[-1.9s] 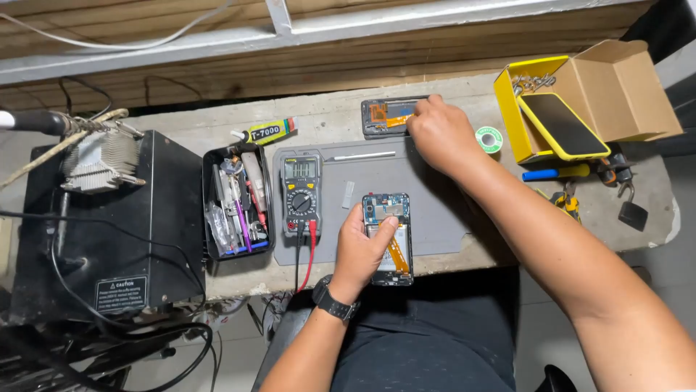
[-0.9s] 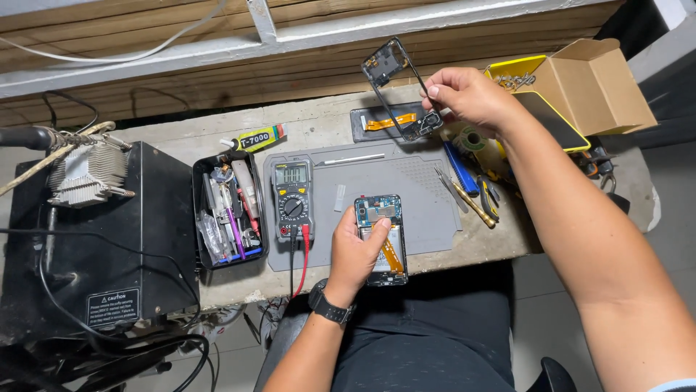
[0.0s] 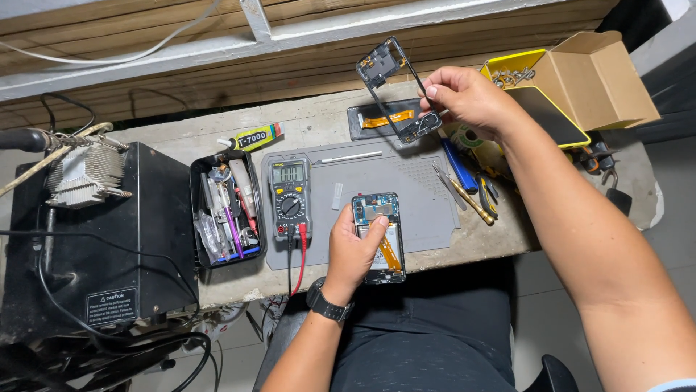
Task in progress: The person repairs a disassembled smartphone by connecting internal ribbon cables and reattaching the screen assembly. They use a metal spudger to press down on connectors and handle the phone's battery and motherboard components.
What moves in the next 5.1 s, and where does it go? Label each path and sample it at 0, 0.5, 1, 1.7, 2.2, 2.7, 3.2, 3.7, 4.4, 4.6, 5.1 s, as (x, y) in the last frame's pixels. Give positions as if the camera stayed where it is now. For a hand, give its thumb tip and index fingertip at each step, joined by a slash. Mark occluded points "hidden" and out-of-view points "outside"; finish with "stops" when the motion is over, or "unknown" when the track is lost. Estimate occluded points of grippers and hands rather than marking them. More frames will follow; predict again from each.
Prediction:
opened smartphone with exposed motherboard and battery: (380, 238) (381, 239) (382, 239) (382, 239) (380, 239) (380, 238) (379, 235) (382, 231) (375, 227) (377, 226) (377, 221)
black plastic phone mid-frame: (399, 90) (401, 91) (405, 88) (420, 71) (393, 85) (391, 113) stops
left hand: (384, 218)/(379, 209) (386, 219)/(381, 212) (388, 218)/(379, 212) (386, 219)/(382, 213) (384, 219)/(380, 215) (386, 220)/(377, 212) (383, 213)/(375, 200) (390, 210)/(375, 198) (375, 198)/(368, 195) (380, 218)/(366, 196) (381, 216)/(371, 195)
right hand: (427, 88)/(425, 94) (429, 90)/(427, 95) (431, 94)/(424, 93) (443, 83)/(437, 82) (417, 98)/(413, 98) (407, 126)/(408, 125) (410, 196)/(403, 191) (400, 223)/(396, 219) (427, 199)/(421, 198) (443, 185)/(449, 175) (431, 190)/(437, 188)

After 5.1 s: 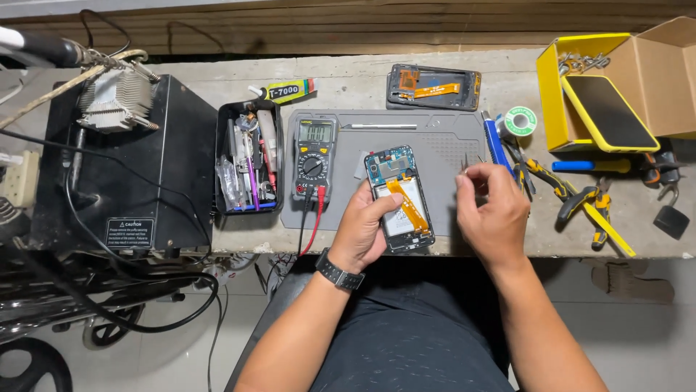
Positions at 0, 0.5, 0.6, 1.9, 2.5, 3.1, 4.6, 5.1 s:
opened smartphone with exposed motherboard and battery: (399, 199) (410, 211) (412, 212) (412, 215) (403, 219) (405, 220) stops
thin metal tweezers: (470, 172) (459, 197) (460, 197) (425, 199) hidden hidden hidden hidden
left hand: (404, 195)/(397, 172) (412, 212)/(409, 182) (413, 214)/(411, 182) (406, 218)/(412, 180) (404, 223)/(420, 191) (406, 215)/(425, 180) (414, 219)/(431, 189) (421, 226)/(438, 193)
right hand: (463, 176)/(470, 175) (437, 189)/(441, 180) (437, 189)/(438, 181) (426, 207)/(419, 191) (413, 203)/(404, 203) (413, 203)/(406, 203) (423, 205)/(412, 204) (427, 206)/(414, 206)

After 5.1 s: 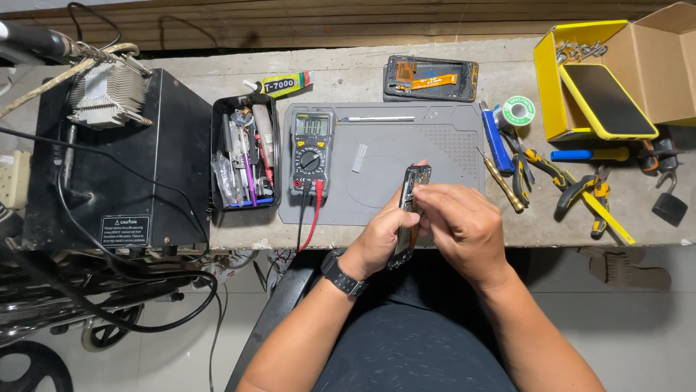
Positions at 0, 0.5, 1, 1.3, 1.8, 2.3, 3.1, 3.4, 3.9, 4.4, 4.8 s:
opened smartphone with exposed motherboard and battery: (409, 216) (414, 208) (441, 202) (437, 201) (439, 207) (436, 208) (425, 209) (407, 208) (399, 209) (402, 213) (413, 216)
left hand: (420, 219)/(437, 185) (423, 226)/(429, 170) (441, 212)/(442, 159) (435, 210)/(436, 166) (453, 239)/(435, 171) (448, 241)/(430, 169) (438, 241)/(417, 168) (422, 240)/(397, 169) (415, 242)/(387, 168) (422, 246)/(392, 170) (435, 253)/(408, 171)
right hand: (426, 199)/(413, 199) (430, 202)/(418, 200) (450, 208)/(451, 205) (444, 208)/(446, 207) (447, 215)/(455, 215) (444, 224)/(455, 219) (438, 232)/(450, 221) (421, 232)/(433, 218) (415, 234)/(427, 218) (417, 239)/(429, 221) (428, 234)/(438, 225)

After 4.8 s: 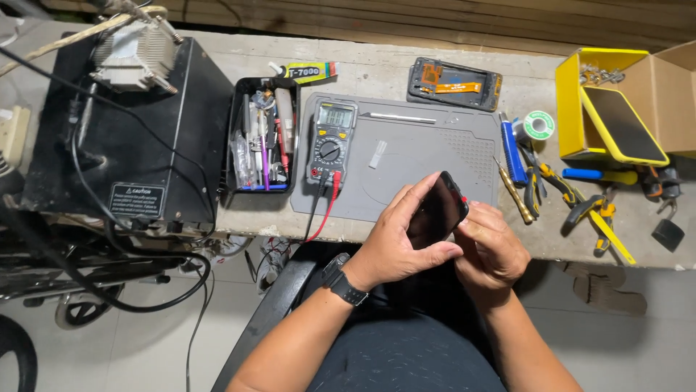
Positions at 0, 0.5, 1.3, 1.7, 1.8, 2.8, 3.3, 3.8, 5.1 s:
opened smartphone with exposed motherboard and battery: (436, 215) (453, 213) (443, 203) (420, 213) (421, 214) (420, 208) stops
left hand: (457, 253)/(437, 169) (474, 254)/(457, 168) (464, 237)/(444, 157) (396, 181)/(452, 175) (400, 183)/(454, 176) (401, 194)/(432, 168) (405, 195)/(433, 168) (403, 193)/(438, 173) (408, 201)/(429, 166)
right hand: (448, 234)/(459, 225) (458, 243)/(473, 226) (457, 222)/(465, 213) (445, 213)/(447, 204) (442, 214)/(442, 205) (427, 214)/(429, 203) (430, 216)/(431, 207) stops

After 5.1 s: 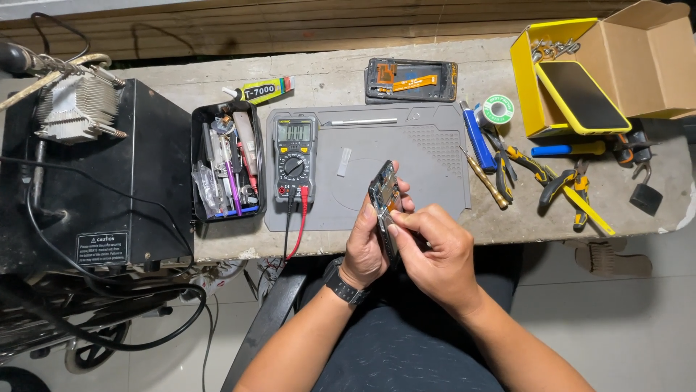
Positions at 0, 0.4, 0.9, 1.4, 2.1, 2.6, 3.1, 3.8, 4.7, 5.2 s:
opened smartphone with exposed motherboard and battery: (386, 211) (386, 211) (386, 210) (386, 210) (388, 211) (395, 203) (394, 223) (404, 228) (407, 229) (413, 229)
thin metal tweezers: hidden hidden hidden hidden hidden (426, 206) (454, 211) (443, 211) (463, 209) (467, 203)
left hand: (372, 208)/(391, 169) (370, 206)/(394, 169) (370, 205)/(395, 171) (369, 204)/(396, 174) (373, 205)/(393, 169) (411, 201)/(384, 158) (375, 194)/(415, 194) (389, 205)/(424, 205) (400, 196)/(436, 204) (395, 195)/(419, 201)
right hand: (394, 224)/(391, 218) (395, 224)/(390, 218) (394, 221)/(390, 215) (394, 221)/(390, 216) (397, 222)/(395, 213) (419, 217)/(419, 198) (427, 201)/(426, 194) (421, 213)/(421, 208) (430, 221)/(430, 214) (443, 197)/(444, 177)

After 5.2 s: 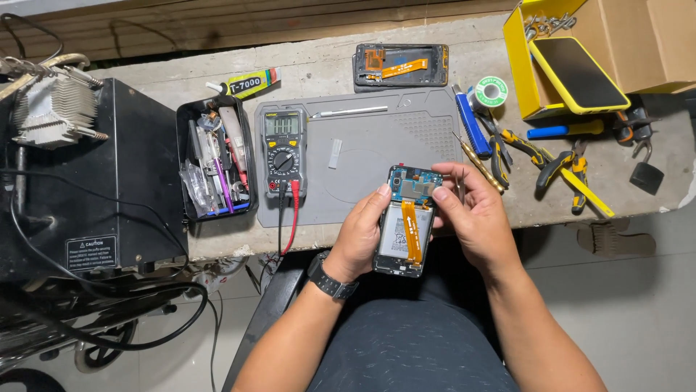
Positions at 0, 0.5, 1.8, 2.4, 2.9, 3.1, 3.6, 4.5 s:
opened smartphone with exposed motherboard and battery: (407, 221) (406, 222) (390, 224) (344, 229) (321, 237) (323, 239) (332, 243) (365, 234)
left hand: (387, 187)/(412, 192) (391, 186)/(413, 194) (375, 194)/(400, 193) (341, 218)/(342, 203) (320, 217)/(317, 205) (326, 217)/(323, 205) (333, 221)/(333, 205) (367, 212)/(365, 200)
right hand: (436, 187)/(437, 166) (428, 192)/(432, 168) (405, 200)/(408, 172) (356, 202)/(352, 172) (338, 204)/(327, 179) (342, 209)/(330, 182) (345, 211)/(335, 189) (380, 203)/(374, 177)

